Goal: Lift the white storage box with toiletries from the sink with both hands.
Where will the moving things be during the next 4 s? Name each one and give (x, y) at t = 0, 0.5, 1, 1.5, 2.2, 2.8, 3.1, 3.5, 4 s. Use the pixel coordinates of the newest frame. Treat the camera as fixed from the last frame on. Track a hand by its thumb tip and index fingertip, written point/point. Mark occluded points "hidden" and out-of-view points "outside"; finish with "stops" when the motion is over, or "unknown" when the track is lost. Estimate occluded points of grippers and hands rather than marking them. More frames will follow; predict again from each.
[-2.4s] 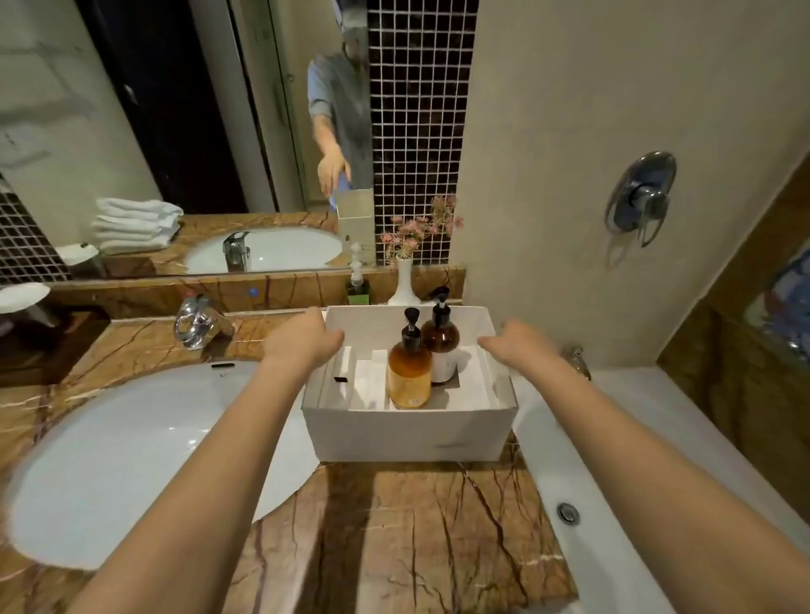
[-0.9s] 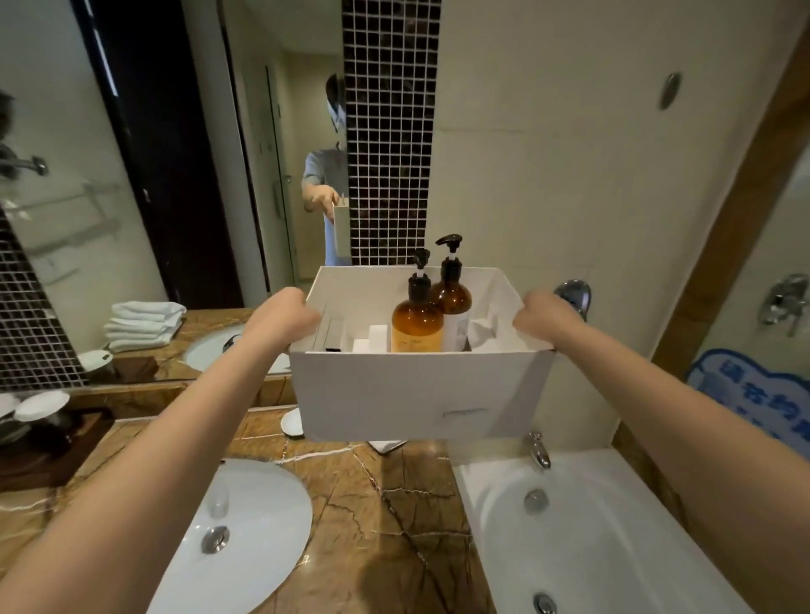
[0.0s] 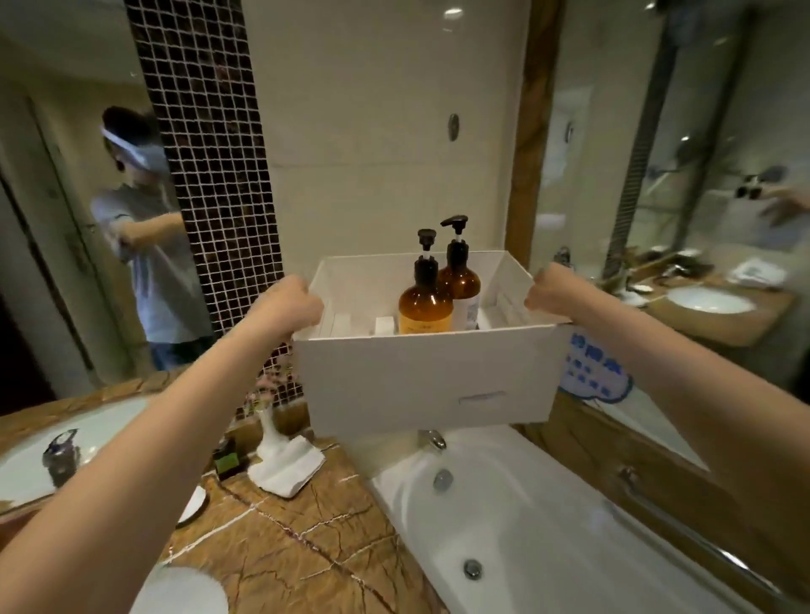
white storage box: (430, 344) (622, 391) outside hidden hidden hidden hidden hidden hidden
amber pump bottle with yellow label: (425, 310) (631, 344) outside hidden hidden hidden hidden hidden hidden
amber pump bottle with white label: (459, 292) (698, 335) hidden hidden hidden hidden hidden hidden hidden
left hand: (311, 313)/(310, 305) (482, 318)/(485, 310) outside unknown
right hand: (531, 297)/(535, 295) outside unknown

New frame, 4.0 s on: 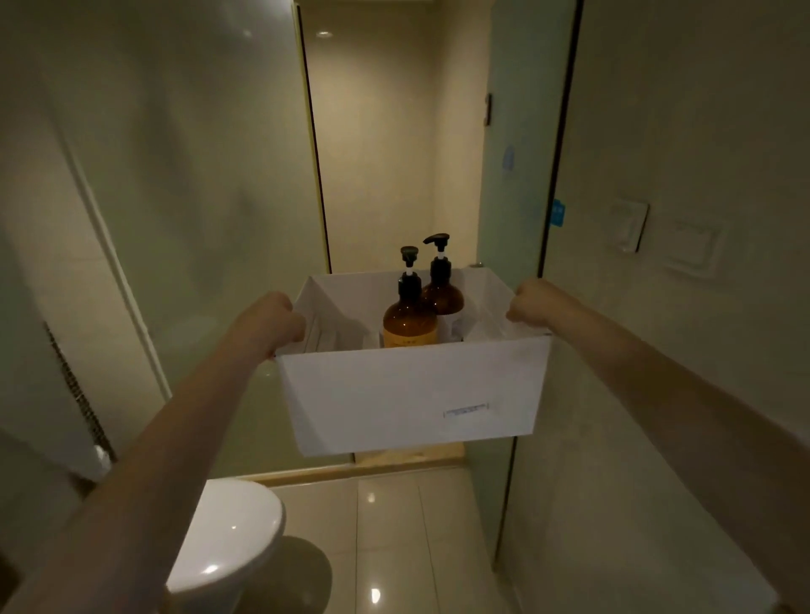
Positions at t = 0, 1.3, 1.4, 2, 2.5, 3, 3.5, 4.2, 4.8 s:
white storage box: (413, 360) (391, 266) (391, 265) (395, 256) (398, 240) (394, 228) (375, 222) (329, 217) (294, 218)
amber pump bottle with yellow label: (410, 325) (390, 252) (390, 252) (394, 247) (397, 231) (393, 220) (373, 214) (325, 210) (289, 213)
amber pump bottle with white label: (444, 306) (406, 242) (407, 242) (407, 239) (408, 224) (403, 214) (382, 208) (331, 204) (290, 207)
left hand: (292, 336)/(293, 334) (336, 252)/(335, 253) (338, 250)/(338, 252) (352, 245)/(351, 246) (360, 231)/(359, 231) (358, 223)/(359, 222) (342, 219)/(342, 217) (300, 215)/(301, 214) (278, 218)/(281, 218)
right hand: (509, 314)/(511, 319) (441, 246)/(444, 250) (441, 246)/(443, 249) (436, 241)/(438, 245) (434, 227)/(435, 230) (425, 215)/(426, 218) (401, 210)/(402, 211) (346, 205)/(346, 207) (296, 208)/(295, 209)

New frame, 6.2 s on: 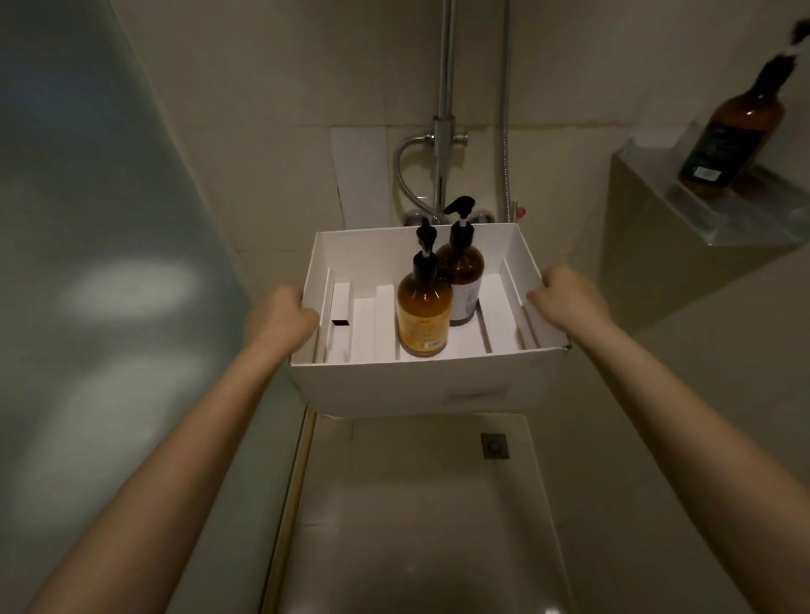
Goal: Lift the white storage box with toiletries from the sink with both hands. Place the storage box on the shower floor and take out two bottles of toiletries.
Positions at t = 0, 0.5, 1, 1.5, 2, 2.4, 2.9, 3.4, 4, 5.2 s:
white storage box: (424, 324) (417, 384) (416, 442) (416, 480) (412, 496) stops
amber pump bottle with yellow label: (424, 308) (416, 378) (417, 438) (416, 475) (413, 491) (411, 494) (411, 493) (411, 495) (406, 496) (384, 422)
amber pump bottle with white label: (462, 276) (443, 353) (435, 418) (431, 458) (426, 474) (425, 477) (424, 477) (426, 482) (426, 480) (429, 422)
left hand: (304, 315)/(312, 316) (329, 389)/(329, 388) (356, 450)/(356, 451) (369, 485)/(368, 479) (369, 501)/(369, 494) (369, 504)/(370, 496) (408, 506)/(397, 480) (419, 500)/(413, 487) (414, 507)/(406, 489) (390, 432)/(379, 404)
right hand: (539, 289)/(538, 292) (494, 371)/(491, 376) (473, 438)/(475, 437) (461, 477)/(460, 477) (453, 492)/(453, 489) (451, 497)/(451, 496) (422, 487)/(430, 470) (417, 485)/(426, 477) (417, 490)/(424, 470) (427, 434)/(432, 406)

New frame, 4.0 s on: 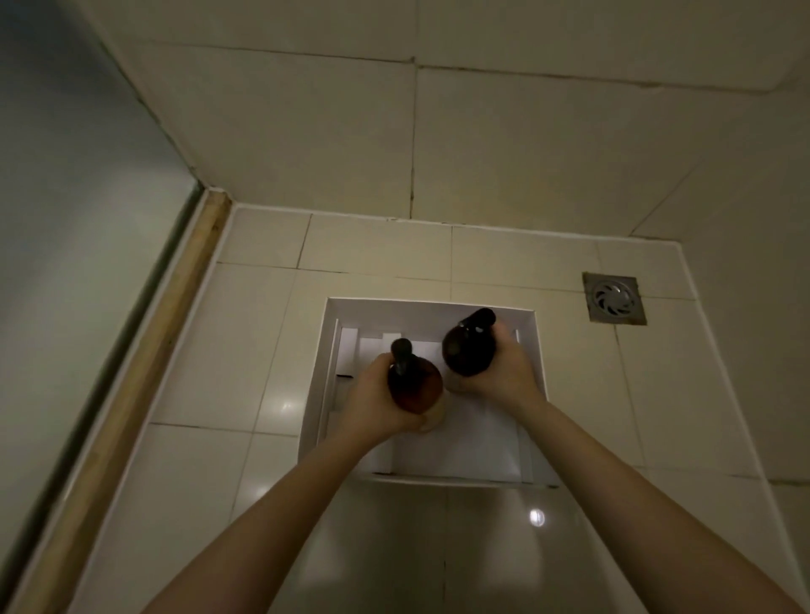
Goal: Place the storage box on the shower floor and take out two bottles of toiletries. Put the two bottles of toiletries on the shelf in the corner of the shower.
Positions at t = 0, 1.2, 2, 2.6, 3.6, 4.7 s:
amber pump bottle with yellow label: (414, 384) outside hidden hidden hidden hidden
amber pump bottle with white label: (468, 349) outside hidden hidden hidden hidden
left hand: (432, 414)/(413, 367) outside unknown
right hand: (444, 372)/(466, 327) outside unknown

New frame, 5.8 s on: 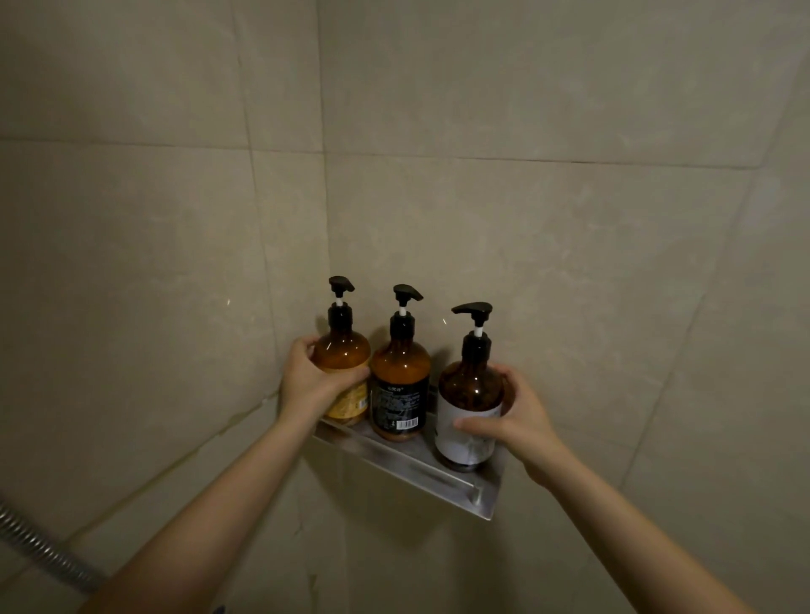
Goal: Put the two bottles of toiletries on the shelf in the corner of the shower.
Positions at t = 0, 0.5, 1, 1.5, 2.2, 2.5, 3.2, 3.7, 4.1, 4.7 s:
amber pump bottle with white label: (468, 409) (468, 409) (465, 413) (471, 414) (478, 418) (479, 418) (475, 418) (481, 419) (479, 417) (471, 417)
amber pump bottle with black label: (400, 385) (400, 385) (395, 391) (398, 389) (407, 397) (409, 400) (400, 401) (401, 393) stops
left hand: (368, 370)/(323, 336) (349, 370)/(307, 320) (411, 359)/(386, 328) (407, 379)/(395, 338) (413, 379)/(400, 339) (434, 384)/(402, 340) (429, 385)/(393, 341) (410, 377)/(393, 336) (413, 384)/(403, 338) (406, 384)/(398, 333)
right hand: (453, 427)/(475, 371) (458, 423)/(480, 368) (434, 386)/(482, 354) (461, 399)/(477, 366) (462, 390)/(491, 359) (460, 390)/(493, 365) (452, 386)/(491, 362) (466, 396)/(498, 356) (465, 390)/(499, 353) (461, 405)/(489, 358)

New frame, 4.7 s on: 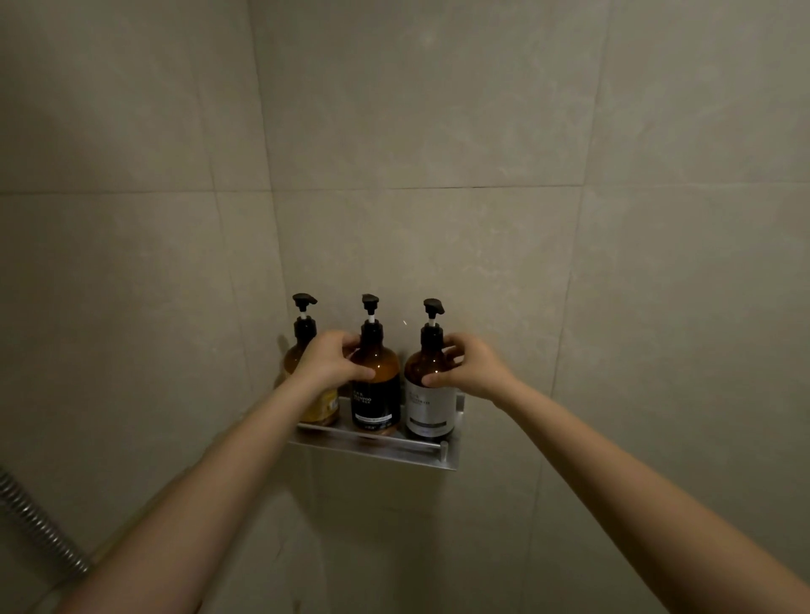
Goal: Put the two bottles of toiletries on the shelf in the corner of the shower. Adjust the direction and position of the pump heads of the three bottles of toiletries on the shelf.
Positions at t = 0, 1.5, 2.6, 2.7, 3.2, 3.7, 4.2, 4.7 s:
left hand: (373, 374)/(358, 336) (334, 360)/(308, 341) (313, 363)/(300, 337) (312, 361)/(300, 336) (308, 362)/(299, 336) (310, 352)/(296, 321) (430, 369)/(425, 337) (432, 371)/(425, 343)
right hand: (421, 380)/(436, 342) (421, 380)/(435, 344) (420, 381)/(436, 344) (420, 381)/(436, 344) (417, 380)/(436, 343) (438, 369)/(440, 333) (429, 299)/(426, 299) (422, 297)/(433, 303)

